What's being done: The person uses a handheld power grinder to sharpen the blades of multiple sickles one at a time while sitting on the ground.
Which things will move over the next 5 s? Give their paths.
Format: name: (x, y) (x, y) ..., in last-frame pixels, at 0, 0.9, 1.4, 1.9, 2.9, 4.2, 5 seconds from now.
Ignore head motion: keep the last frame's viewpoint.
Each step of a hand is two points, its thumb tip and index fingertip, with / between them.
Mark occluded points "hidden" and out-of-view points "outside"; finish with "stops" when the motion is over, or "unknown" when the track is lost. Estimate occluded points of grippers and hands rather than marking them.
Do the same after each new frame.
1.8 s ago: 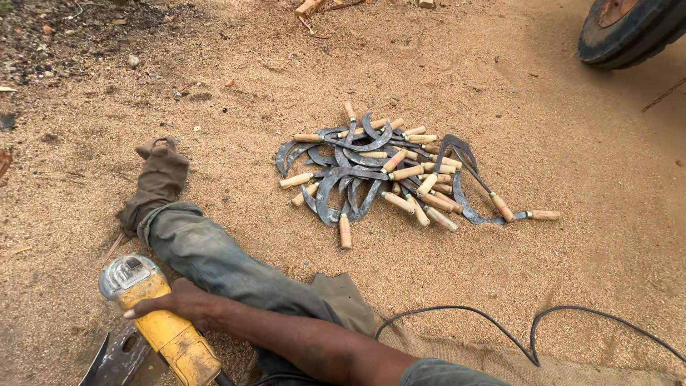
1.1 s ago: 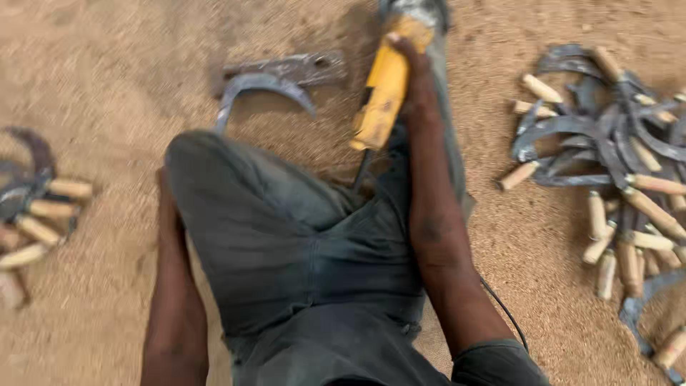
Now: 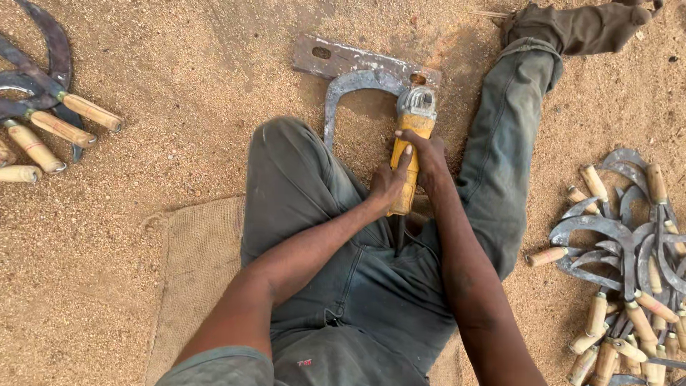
yellow angle grinder: (409, 148) (419, 142) (412, 142) (415, 138) (418, 139) (416, 135) (396, 123)
left hand: (409, 149)/(405, 173) (416, 149)/(412, 176) (409, 149)/(408, 173) (413, 147)/(411, 174) (413, 142)/(411, 167) (409, 139)/(407, 162) (392, 132)/(401, 147)
right hand: (401, 132)/(401, 132) (408, 127)/(413, 124) (402, 127)/(406, 125) (407, 123)/(409, 123) (408, 122)/(410, 121) (401, 119)/(404, 116) (377, 120)/(381, 108)

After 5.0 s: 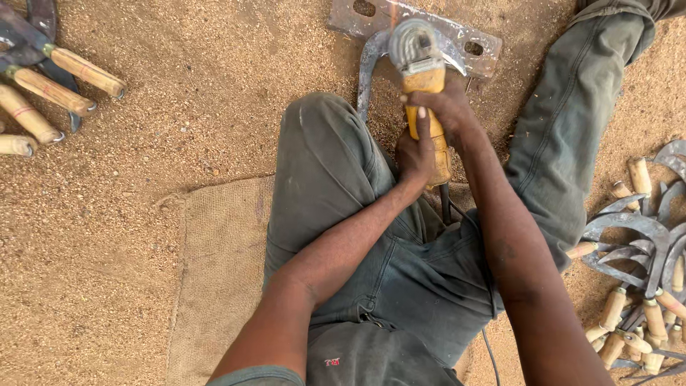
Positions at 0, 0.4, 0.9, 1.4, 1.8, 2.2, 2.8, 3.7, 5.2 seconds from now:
yellow angle grinder: (427, 103) (421, 105) (409, 109) (415, 93) (415, 96) (420, 92) (423, 92) (422, 88) (442, 106)
left hand: (422, 114)/(429, 129) (414, 121)/(424, 133) (412, 121)/(422, 129) (410, 113)/(423, 129) (411, 111)/(423, 125) (413, 109)/(424, 127) (419, 105)/(427, 126) (418, 105)/(425, 121) (436, 108)/(436, 141)
right hand: (406, 101)/(410, 85) (399, 107)/(403, 87) (390, 114)/(397, 90) (395, 99)/(399, 85) (396, 97)/(397, 81) (399, 93)/(402, 77) (407, 89)/(410, 77) (403, 87)/(407, 73) (428, 90)/(430, 84)

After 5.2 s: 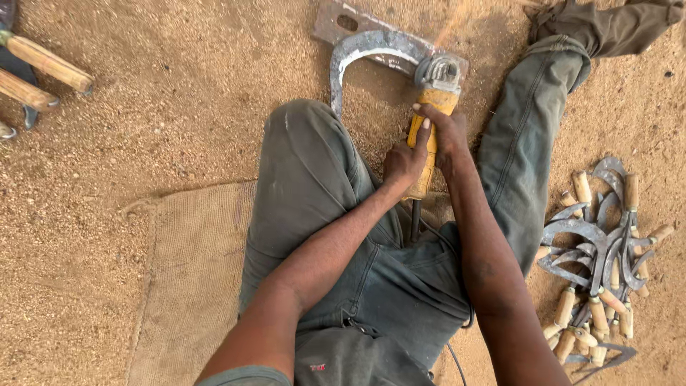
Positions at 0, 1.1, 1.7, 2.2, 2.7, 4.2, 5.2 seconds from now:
yellow angle grinder: (430, 124) (398, 109) (421, 113) (415, 108) (425, 116) (529, 152) (487, 161)
sickle with wooden handle: (352, 46) (352, 46) (352, 46) (352, 46) (352, 46) (333, 87) (390, 57)
left hand: (424, 126)/(420, 158) (398, 126)/(402, 134) (413, 118)/(415, 148) (408, 119)/(412, 141) (418, 122)/(413, 152) (378, 147)/(373, 127) outside
right hand: (419, 108)/(420, 103) (381, 112)/(388, 88) (406, 101)/(405, 94) (400, 99)/(402, 90) (416, 104)/(416, 97) (570, 139)/(546, 113) unknown

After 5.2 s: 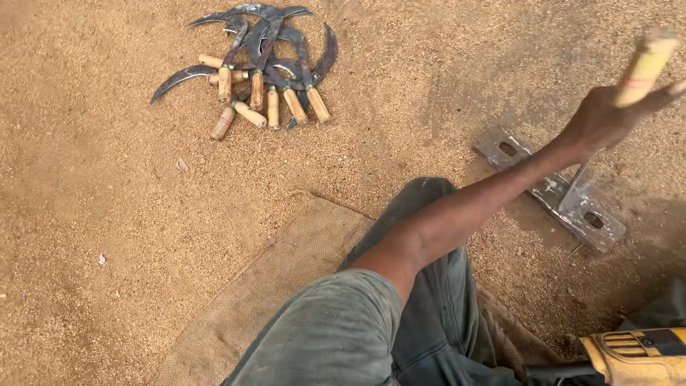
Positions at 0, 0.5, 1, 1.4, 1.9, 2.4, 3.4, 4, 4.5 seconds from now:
yellow angle grinder: (662, 315) (635, 311) (585, 294) (586, 286) (608, 281) (577, 284) (570, 285) (575, 286) (558, 284)
sickle with wooden handle: (573, 188) (502, 216) (495, 211) (492, 208) (491, 210) (492, 208) (494, 210) stops
left hand: (656, 115)/(642, 122) (549, 123)/(536, 133) (541, 119)/(536, 127) (537, 118)/(532, 127) (531, 121)/(528, 128) (528, 119)/(526, 129) (525, 122)/(520, 131) (521, 131)/(519, 136) (524, 124)/(519, 133)

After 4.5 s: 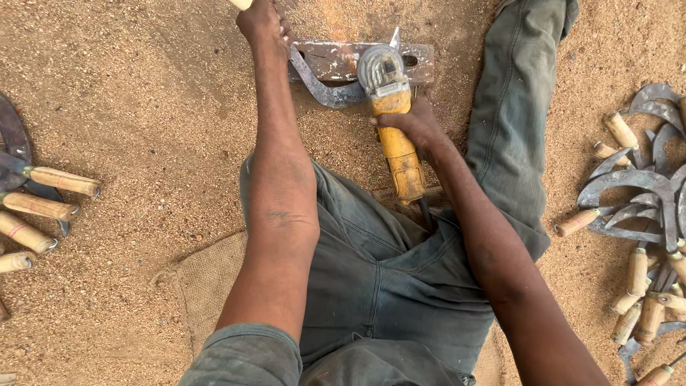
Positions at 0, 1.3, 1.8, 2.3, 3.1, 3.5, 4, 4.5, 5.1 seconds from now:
yellow angle grinder: (393, 124) (400, 118) (397, 117) (384, 125) (385, 126) (385, 126) (380, 130) (369, 131) (366, 131)
left hand: outside/(272, 2) outside/(274, 8) outside/(267, 7) (264, 10)/(265, 15) (265, 19)/(267, 25) stops
right hand: (378, 118)/(385, 107) (379, 115)/(385, 105) (378, 111)/(384, 101) (369, 120)/(377, 108) (369, 121)/(375, 111) (366, 122)/(372, 115) (363, 125)/(368, 113) (354, 124)/(359, 117) (351, 122)/(358, 114)

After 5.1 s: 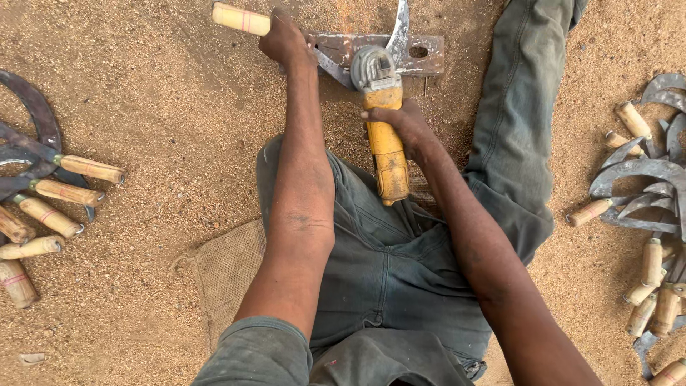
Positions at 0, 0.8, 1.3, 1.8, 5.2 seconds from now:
yellow angle grinder: (384, 124) (391, 115) (420, 106) (399, 107) (415, 85)
sickle with wooden handle: (344, 78) (349, 75) (336, 74) (319, 61) (308, 85)
left hand: (282, 13)/(287, 20) (283, 11)/(285, 17) outside outside outside
right hand: (368, 116)/(375, 107) (375, 109)/(382, 102) (405, 93)/(409, 88) (386, 87)/(389, 82) (403, 64)/(408, 67)

